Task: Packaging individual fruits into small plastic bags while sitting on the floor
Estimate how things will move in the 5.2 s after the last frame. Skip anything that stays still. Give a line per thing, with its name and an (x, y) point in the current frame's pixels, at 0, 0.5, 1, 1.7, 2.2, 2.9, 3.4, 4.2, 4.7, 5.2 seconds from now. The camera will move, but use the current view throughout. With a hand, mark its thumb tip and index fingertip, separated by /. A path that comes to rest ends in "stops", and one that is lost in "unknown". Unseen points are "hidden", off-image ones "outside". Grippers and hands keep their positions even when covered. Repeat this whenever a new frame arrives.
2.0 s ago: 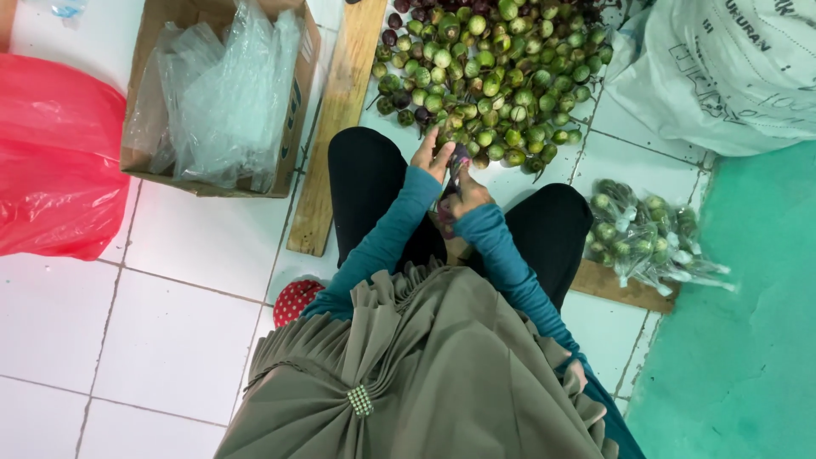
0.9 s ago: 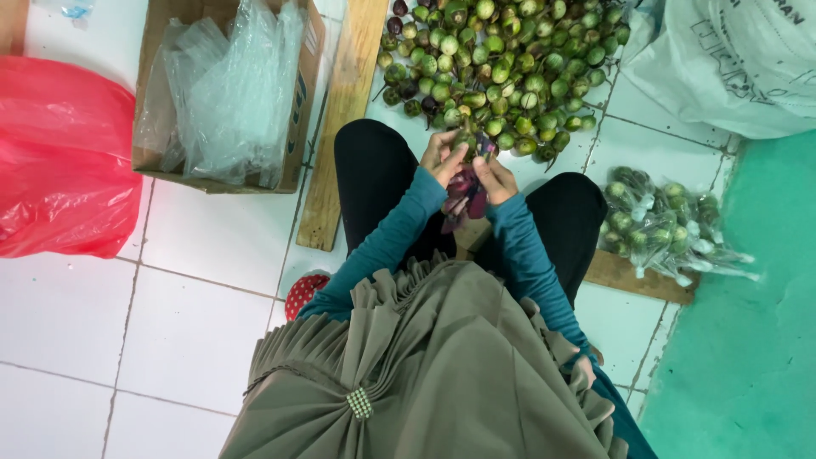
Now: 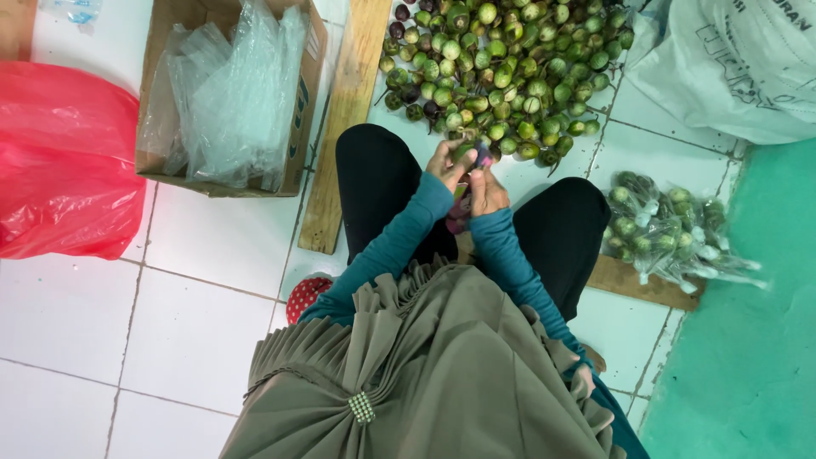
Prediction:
pink patterned cloth: (469, 189) (470, 190) (473, 192) (475, 190) (475, 179) (470, 188) (484, 168) (475, 204) (461, 192) (462, 194)
round green fruit: (462, 153) (467, 144) (464, 161) (471, 158) (464, 162) (459, 164) (472, 174) (465, 184) (452, 173) (451, 177)
left hand: (476, 149)/(467, 141) (469, 150)/(460, 130) (474, 170)/(465, 147) (464, 155)/(461, 135) (462, 152)/(470, 162) (474, 166)/(462, 141) (475, 184)/(467, 151) (470, 192)/(466, 146) (458, 185)/(447, 135) (457, 182)/(440, 141)
right hand: (475, 171)/(472, 175) (471, 179)/(473, 174) (478, 165)/(477, 178) (485, 161)/(480, 172) (464, 182)/(477, 178) (467, 179)/(472, 182) (483, 156)/(486, 151) (477, 171)/(486, 176) (458, 180)/(467, 178) (459, 171)/(470, 172)

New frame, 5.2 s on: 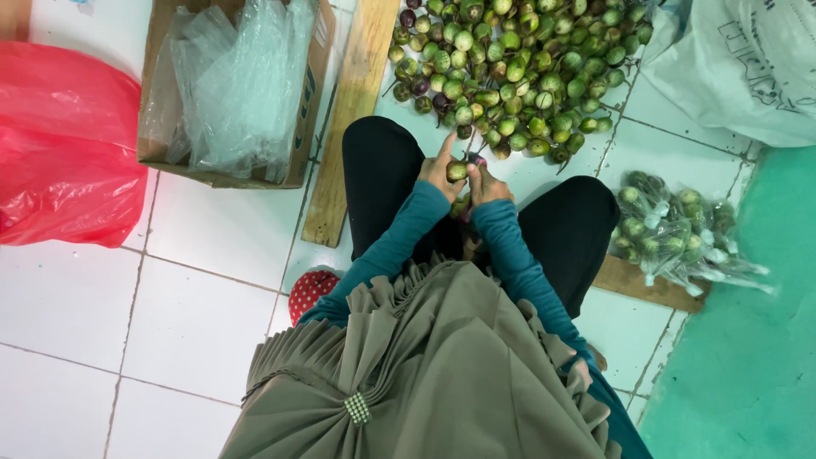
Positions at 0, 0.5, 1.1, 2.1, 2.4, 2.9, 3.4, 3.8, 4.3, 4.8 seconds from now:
pink patterned cloth: (468, 189) (468, 208) (468, 215) (488, 183) stops
bunch of clear plastic bags: hidden hidden hidden (262, 68) (281, 71) (275, 54) (249, 25) outside (391, 45) (391, 56)
left hand: (463, 176)/(447, 133) (468, 155)/(457, 149) (467, 161)/(465, 164) (298, 125)/(242, 94) (300, 131)/(272, 106) (273, 118)/(269, 110) (250, 102)/(247, 94) (334, 71)/(327, 61) (401, 97)/(378, 103) (426, 115)/(377, 77)
right hand: (465, 166)/(475, 166) (469, 187)/(488, 177) (482, 179)/(498, 172) (297, 113)/(292, 106) (284, 113)/(279, 103) (332, 50)/(320, 40) (359, 84)/(361, 74) (391, 93)/(382, 89) (429, 114)/(421, 93) (429, 138)/(437, 140)

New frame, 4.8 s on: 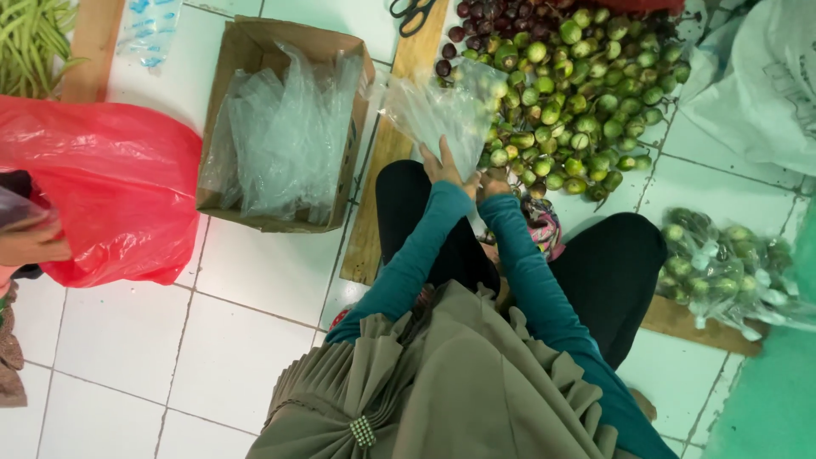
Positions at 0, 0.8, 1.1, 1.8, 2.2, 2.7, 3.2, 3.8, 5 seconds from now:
pink patterned cloth: (539, 227) (529, 236) (521, 245) (516, 255) (517, 254) (527, 251) (527, 248) (526, 251) (561, 287)
round green fruit: hidden (510, 206) (508, 217) (517, 228) (517, 227) (513, 224) (512, 220) (519, 218) (552, 209)
bunch of clear plastic bags: (442, 115) (448, 155) stops
left hand: (474, 166)/(425, 132) (519, 217)/(518, 202) (515, 219)/(511, 206) (521, 237)/(517, 208) (520, 234)/(511, 209) (521, 224)/(512, 203) (518, 219)/(516, 202) (524, 219)/(521, 199) (556, 214)/(550, 186)
right hand: (470, 181)/(478, 182) (534, 232)/(548, 220) (529, 233)/(534, 221) (538, 212)/(541, 211) (536, 206)/(538, 211) (536, 211)/(545, 214) (533, 214)/(542, 217) (540, 211)/(548, 218) (582, 217)/(587, 230)

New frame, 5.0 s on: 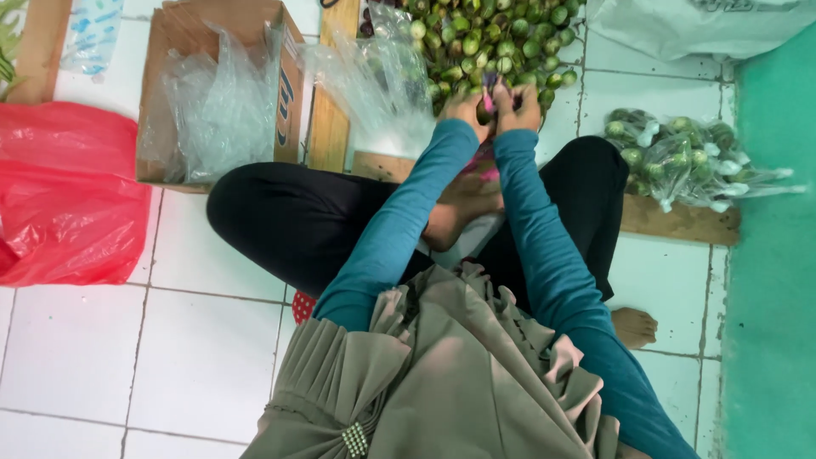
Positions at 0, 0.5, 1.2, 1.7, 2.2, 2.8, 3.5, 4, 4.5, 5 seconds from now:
pink patterned cloth: (486, 134) (472, 78) (466, 87) (456, 102) (456, 120) (464, 115) (461, 104) (459, 134) (459, 132) (456, 128)
round green fruit: (483, 112) (496, 28) (467, 80) (453, 98) (449, 108) (461, 98) (458, 114) (455, 125) (460, 122) (462, 120)
left hand: (491, 122)/(480, 98) (494, 59)/(484, 33) (485, 91)/(468, 74) (466, 101)/(453, 83) (462, 120)/(446, 95) (468, 111)/(454, 92) (463, 128)/(457, 112) (462, 132)/(460, 108) (469, 128)/(460, 106) (463, 106)/(467, 106)
right hand: (498, 87)/(507, 100) outside/(525, 2) (486, 41)/(492, 51) (467, 75)/(474, 80) (471, 80)/(473, 90) (483, 78)/(487, 89) (458, 95)/(468, 99) (465, 99)/(474, 111) (470, 96)/(474, 101) (475, 90)/(477, 94)

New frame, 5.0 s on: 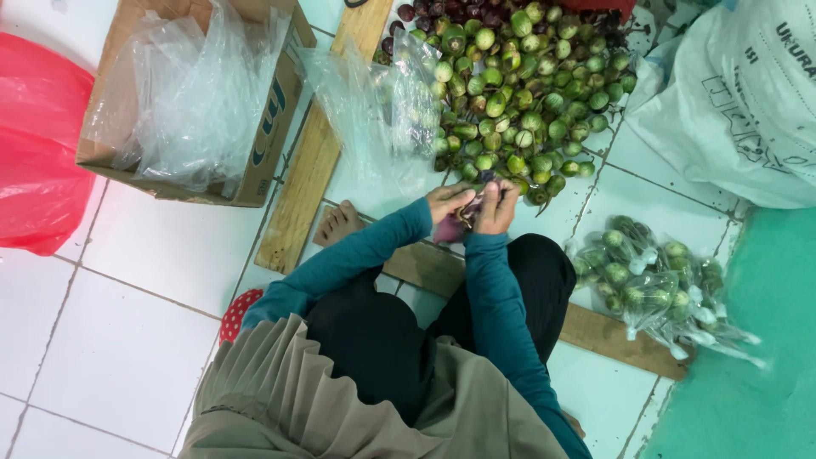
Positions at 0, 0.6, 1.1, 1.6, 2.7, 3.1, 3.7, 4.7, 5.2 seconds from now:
pink patterned cloth: (460, 217) (459, 225) (454, 229) (457, 223) (444, 219) (444, 219) (444, 219) (444, 219) (450, 210)
round green fruit: (471, 199) (466, 202) (465, 196) (452, 192) (463, 189) (479, 186) (441, 251) (412, 223) (402, 213)
single clear plastic bag: hidden hidden hidden hidden (403, 109) (409, 130) (422, 256) (425, 229) (383, 197)
left hand: (476, 189)/(480, 182) (468, 196)/(474, 191) (462, 182)/(466, 189) (462, 194)/(450, 181) (416, 174)/(413, 174) (438, 172)/(433, 167) (451, 202)/(450, 200) (450, 194)/(448, 185) (399, 156)/(403, 144)
right hand: (493, 183)/(494, 184) (492, 182)/(499, 185) (488, 186)/(485, 182) (481, 187)/(484, 186) (483, 189)/(479, 193) (504, 188)/(494, 185) (481, 226)/(471, 216) (453, 197)/(460, 189) (473, 186)/(476, 176)

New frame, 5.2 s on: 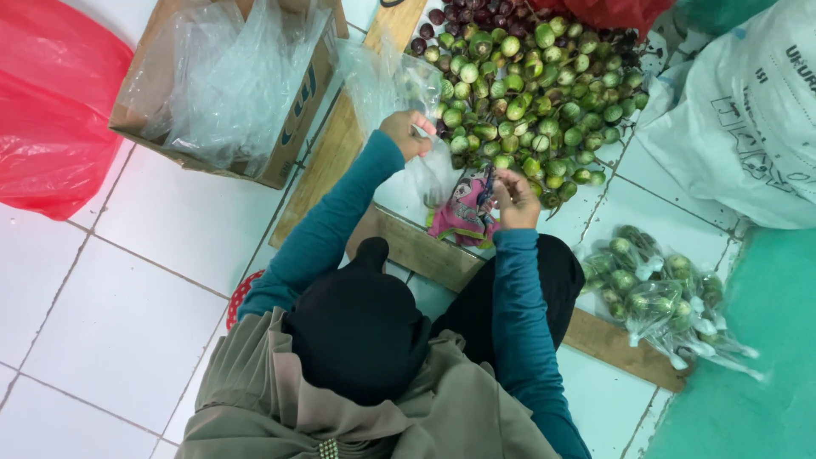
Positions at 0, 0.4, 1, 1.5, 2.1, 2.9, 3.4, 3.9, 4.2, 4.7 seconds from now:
pink patterned cloth: (465, 210) (456, 212) (461, 217) (473, 216) (477, 224) (482, 210) (477, 219) (479, 222) (472, 209) (473, 212)
round green fruit: (431, 199) (438, 174) hidden hidden (439, 176) (439, 176) hidden hidden hidden hidden
single clear plastic bag: (431, 166) (444, 119) (470, 106) stops
round pale green fruit: hidden hidden hidden (460, 142) (486, 197) (480, 187) (472, 191) (483, 196) (471, 188) (475, 188)
left hand: (429, 148)/(433, 137) (424, 94)/(428, 87) (466, 169)/(468, 172) (464, 154)/(464, 133) (492, 207)/(496, 184) (484, 200)/(486, 179) (478, 202)/(477, 177) (487, 203)/(486, 176) (484, 198)/(477, 182) (488, 194)/(487, 178)
right hand: (496, 183)/(500, 173) (461, 198)/(483, 174) (490, 191)/(493, 190) (505, 187)/(507, 188) (507, 188)/(507, 182) (500, 189)/(504, 180) (506, 189)/(510, 186) (510, 188)/(510, 187) (494, 190)/(493, 182) (494, 193)/(494, 184)

